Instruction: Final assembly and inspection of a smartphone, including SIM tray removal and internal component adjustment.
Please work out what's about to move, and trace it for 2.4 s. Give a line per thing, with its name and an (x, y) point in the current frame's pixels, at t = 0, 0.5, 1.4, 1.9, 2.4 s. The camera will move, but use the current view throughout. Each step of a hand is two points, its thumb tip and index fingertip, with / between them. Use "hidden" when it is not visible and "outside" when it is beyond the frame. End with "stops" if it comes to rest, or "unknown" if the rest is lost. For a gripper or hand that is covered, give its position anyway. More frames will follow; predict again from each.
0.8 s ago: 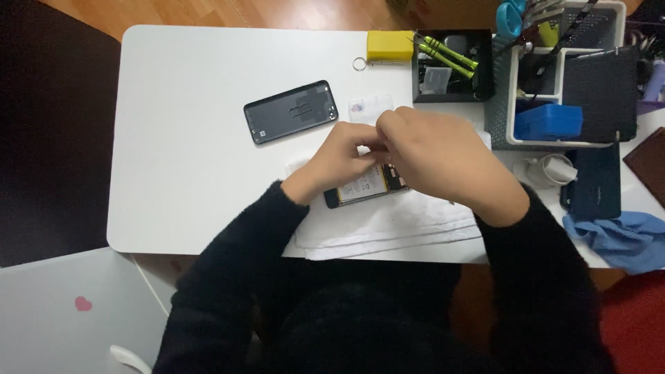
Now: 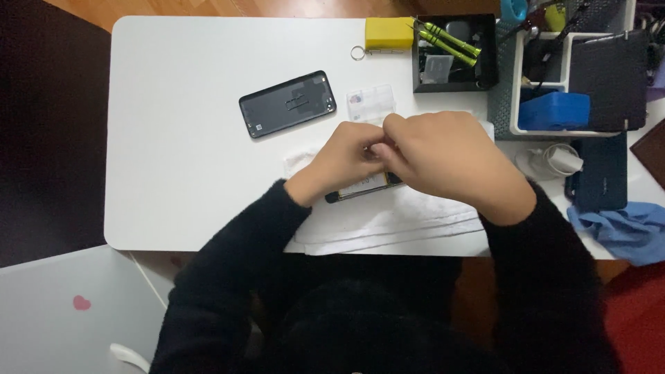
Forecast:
right hand: (386, 149)/(400, 149) (398, 157)/(401, 149) (395, 143)/(401, 146) stops

